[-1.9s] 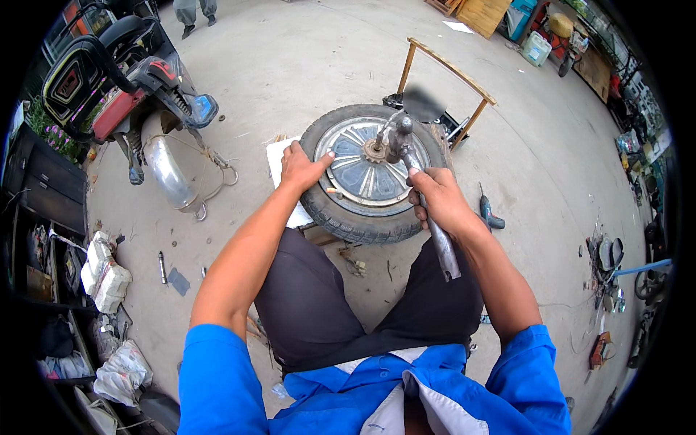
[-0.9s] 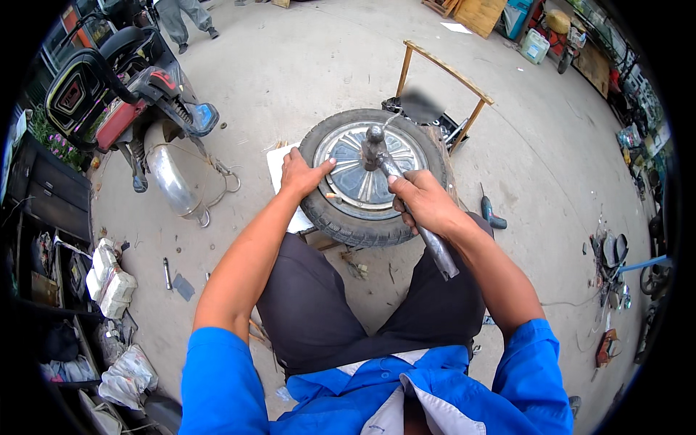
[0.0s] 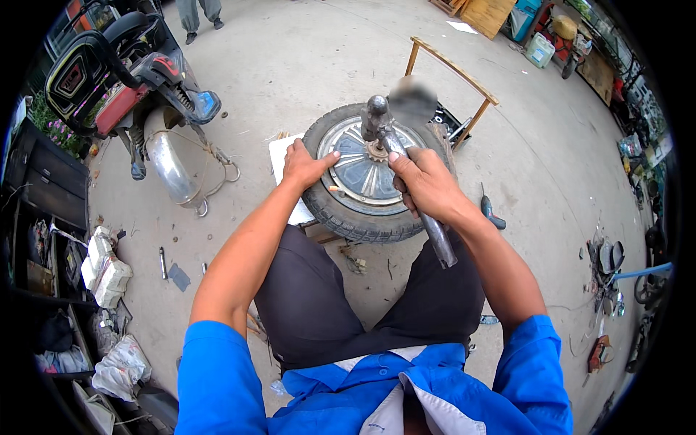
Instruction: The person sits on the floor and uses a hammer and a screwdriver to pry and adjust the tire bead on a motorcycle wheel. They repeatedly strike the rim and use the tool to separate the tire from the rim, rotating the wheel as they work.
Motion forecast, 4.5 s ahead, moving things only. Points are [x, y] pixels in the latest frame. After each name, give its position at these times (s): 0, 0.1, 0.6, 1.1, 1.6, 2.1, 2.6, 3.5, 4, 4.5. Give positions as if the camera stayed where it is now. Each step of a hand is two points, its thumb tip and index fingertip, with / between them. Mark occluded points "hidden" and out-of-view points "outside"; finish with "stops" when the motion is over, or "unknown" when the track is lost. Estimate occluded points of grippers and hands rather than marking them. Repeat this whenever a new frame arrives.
metal ball-peen hammer: [405, 169] [399, 163] [399, 156] [423, 201] [421, 239] [408, 247] [394, 246] [438, 232] [450, 209] [450, 196]
left hand: [339, 158]/[299, 144] [340, 157]/[301, 144] [340, 155]/[299, 142] [340, 155]/[302, 144] [339, 156]/[299, 143] [337, 158]/[299, 145] [336, 157]/[298, 144] [327, 156]/[303, 146] stops
right hand: [391, 156]/[398, 180] [383, 150]/[389, 172] [380, 132]/[393, 162] [410, 173]/[409, 193] [415, 231]/[413, 248] [398, 251]/[409, 257] [383, 255]/[396, 259] [429, 225]/[430, 242] [440, 206]/[438, 224] [440, 181]/[441, 200]

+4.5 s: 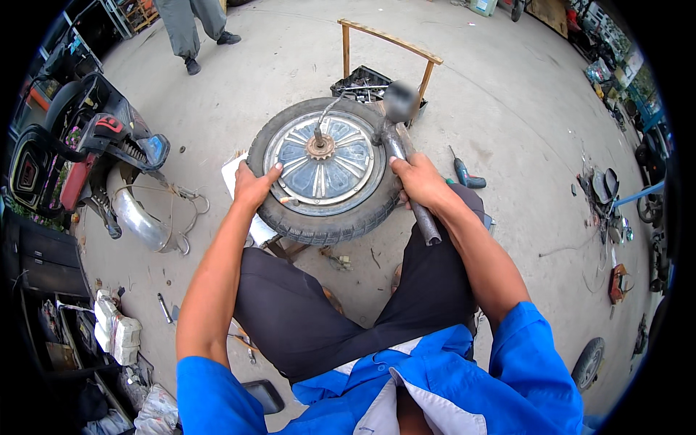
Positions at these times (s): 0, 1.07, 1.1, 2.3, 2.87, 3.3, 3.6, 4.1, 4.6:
metal ball-peen hammer: [406, 172] [390, 136] [391, 136] [393, 149] [298, 169] [304, 173] [298, 166] [300, 149] [291, 134]
left hand: [276, 168]/[252, 163] [280, 167]/[248, 163] [280, 167]/[249, 163] [276, 166]/[248, 162] [258, 166]/[250, 160] stops
right hand: [391, 159]/[398, 177] [372, 122]/[382, 145] [373, 120]/[383, 143] [377, 143]/[391, 161] [284, 172]/[313, 177] [289, 176]/[316, 177] [285, 168]/[307, 169] [282, 148]/[305, 161] [277, 138]/[296, 146]

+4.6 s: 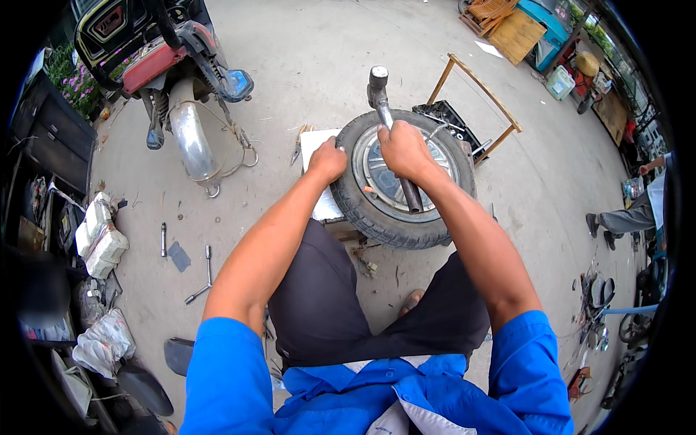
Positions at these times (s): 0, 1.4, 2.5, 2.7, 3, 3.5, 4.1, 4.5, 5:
metal ball-peen hammer: [393, 136] [506, 196] [472, 387] [462, 394] [460, 394] [468, 381] stops
green and black T-handle hex key: hidden hidden hidden hidden hidden hidden [269, 315] [265, 315] [253, 300]
left hand: [341, 149]/[333, 142] [337, 147]/[329, 142] [306, 144]/[296, 139] [287, 147]/[279, 143] [234, 189]/[232, 191] [245, 277]/[244, 275] [255, 331]/[250, 330] [263, 327]/[259, 326] [247, 309]/[245, 308]
right hand: [381, 133]/[390, 148] [492, 180]/[489, 196] [467, 382]/[466, 386] [451, 393]/[450, 397] [446, 399]/[450, 403] [454, 376]/[454, 378] [464, 337]/[460, 339] [468, 330]/[463, 332] [489, 306]/[486, 313]

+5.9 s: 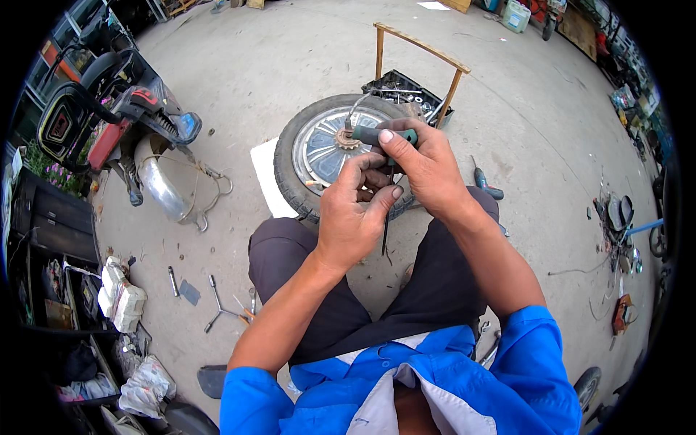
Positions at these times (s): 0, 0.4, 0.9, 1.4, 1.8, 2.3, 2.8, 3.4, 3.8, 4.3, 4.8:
green and black T-handle hex key: [388, 141] [395, 147] [391, 158] [384, 165] [360, 160] [357, 158] [363, 145] [382, 163] stops
left hand: [394, 186]/[381, 161] [280, 147]/[275, 141] [295, 153]/[284, 136] [292, 153]/[280, 135] [269, 148]/[262, 135] [286, 144]/[274, 132] [294, 141]/[279, 131] [290, 145]/[275, 129] stops
right hand: [386, 131]/[379, 134] [391, 161]/[393, 148] [388, 172]/[388, 161] [384, 176]/[380, 164] [359, 182]/[362, 167] [359, 176]/[375, 172] [351, 169]/[366, 171] [371, 171]/[388, 170] [376, 169]/[394, 173] stops

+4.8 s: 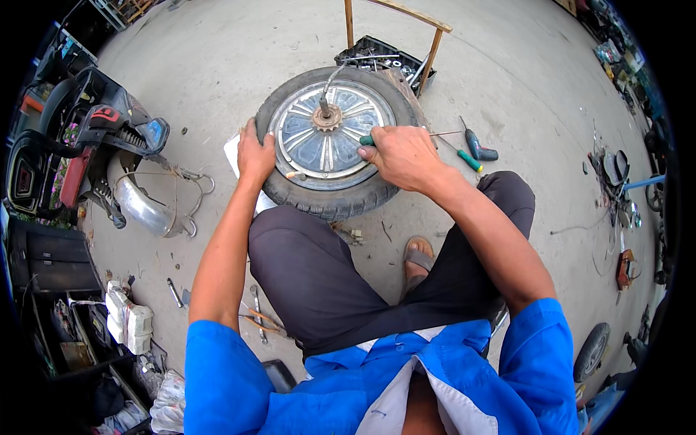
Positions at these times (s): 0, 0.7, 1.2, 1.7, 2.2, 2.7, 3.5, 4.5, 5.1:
green and black T-handle hex key: [372, 139] [394, 98] [390, 105] [389, 107] [388, 105] [389, 103] [374, 77] stops
right hand: [362, 150]/[383, 146] [387, 101]/[400, 104] [386, 111]/[398, 109] [382, 114]/[398, 112] [379, 112]/[396, 113] [380, 111]/[401, 108] [365, 87]/[375, 80] [366, 88]/[382, 80] [366, 88]/[376, 80]

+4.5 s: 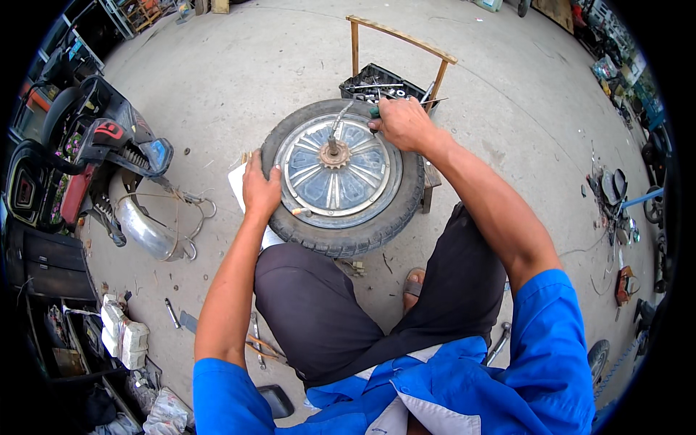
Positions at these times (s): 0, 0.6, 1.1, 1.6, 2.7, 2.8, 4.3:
green and black T-handle hex key: [377, 112] [377, 115] [358, 101] [351, 96] [339, 101] [338, 101] [360, 56]
right hand: [371, 123]/[388, 115] [371, 123]/[382, 115] [352, 111]/[366, 107] [343, 106]/[354, 100] [335, 111]/[347, 104] [335, 111]/[347, 104] [354, 62]/[367, 61]

